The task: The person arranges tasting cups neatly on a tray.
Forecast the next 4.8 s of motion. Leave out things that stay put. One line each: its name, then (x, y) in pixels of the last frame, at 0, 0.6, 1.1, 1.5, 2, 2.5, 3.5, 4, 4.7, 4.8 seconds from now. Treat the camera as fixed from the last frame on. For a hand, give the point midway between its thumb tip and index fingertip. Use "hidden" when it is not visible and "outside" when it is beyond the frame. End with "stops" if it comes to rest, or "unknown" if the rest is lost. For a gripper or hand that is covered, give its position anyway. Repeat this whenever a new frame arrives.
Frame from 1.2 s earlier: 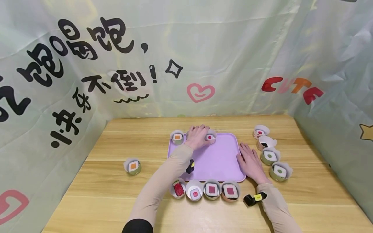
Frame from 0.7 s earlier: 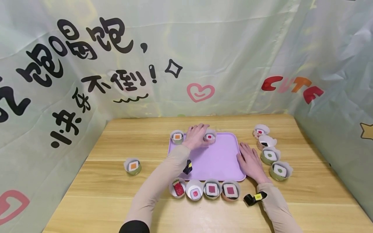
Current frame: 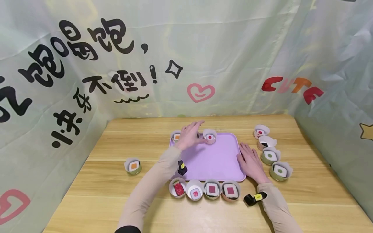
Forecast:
green paper cup with orange-centered sushi: (133, 166) (133, 166) (133, 166) (133, 166) (133, 166) (135, 165) (143, 156) (148, 152) (155, 149) (156, 148)
left hand: (209, 131) (194, 128) (173, 131) (154, 143) (142, 160) (142, 167) (148, 156) (151, 151) (159, 148) (161, 147)

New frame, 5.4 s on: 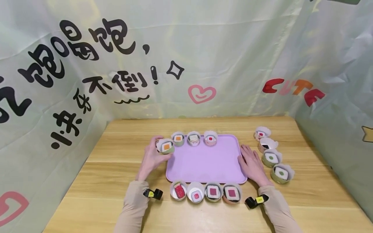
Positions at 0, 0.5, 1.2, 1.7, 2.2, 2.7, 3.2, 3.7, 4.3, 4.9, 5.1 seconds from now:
green paper cup with orange-centered sushi: (166, 147) (179, 141) (192, 137) (197, 132) (204, 125) (213, 122) (222, 126) (228, 130) (231, 135) stops
left hand: (170, 147) (183, 142) (197, 137) (203, 132) (211, 124) (219, 121) (228, 125) (234, 130) (236, 135) stops

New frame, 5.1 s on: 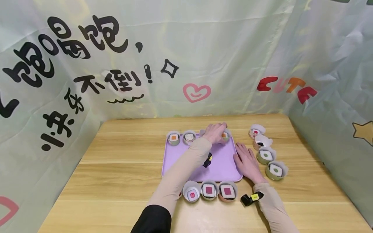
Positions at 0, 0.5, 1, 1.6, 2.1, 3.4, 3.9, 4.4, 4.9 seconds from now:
left hand: (229, 136) (229, 136) (229, 136) (230, 135) (228, 133) (163, 142) (167, 155) (167, 157) unknown

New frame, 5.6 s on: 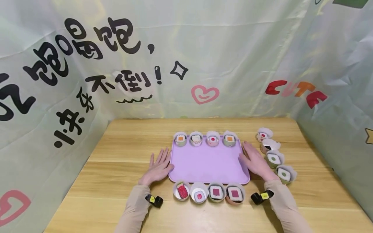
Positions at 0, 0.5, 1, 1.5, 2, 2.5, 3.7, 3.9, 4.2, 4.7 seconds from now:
pink paper cup with red-centered sushi: (264, 135) (264, 135) (264, 135) (264, 135) (262, 134) (260, 133) (258, 128) (257, 126) (253, 122) (246, 121)
right hand: (246, 149) (249, 131) (260, 125) (264, 131) unknown

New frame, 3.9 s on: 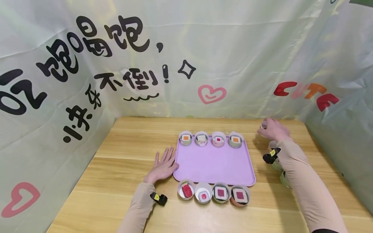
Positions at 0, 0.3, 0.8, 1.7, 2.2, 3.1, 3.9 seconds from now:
pink paper cup with red-centered sushi: (265, 127) (261, 124) (254, 122) (234, 125) (224, 129) (202, 139) (194, 147)
right hand: (265, 126) (262, 123) (254, 121) (234, 124) (222, 129) (202, 140) (193, 147)

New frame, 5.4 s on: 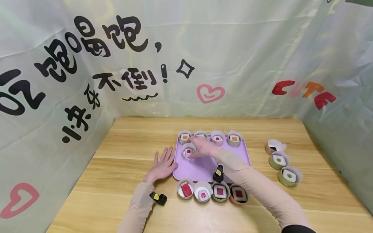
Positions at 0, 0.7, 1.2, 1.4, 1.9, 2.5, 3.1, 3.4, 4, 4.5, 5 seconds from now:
right hand: (191, 151) (187, 148) (187, 148) (187, 148) (187, 149) (187, 148) (189, 147) (191, 146) (197, 144) (205, 142) (230, 133)

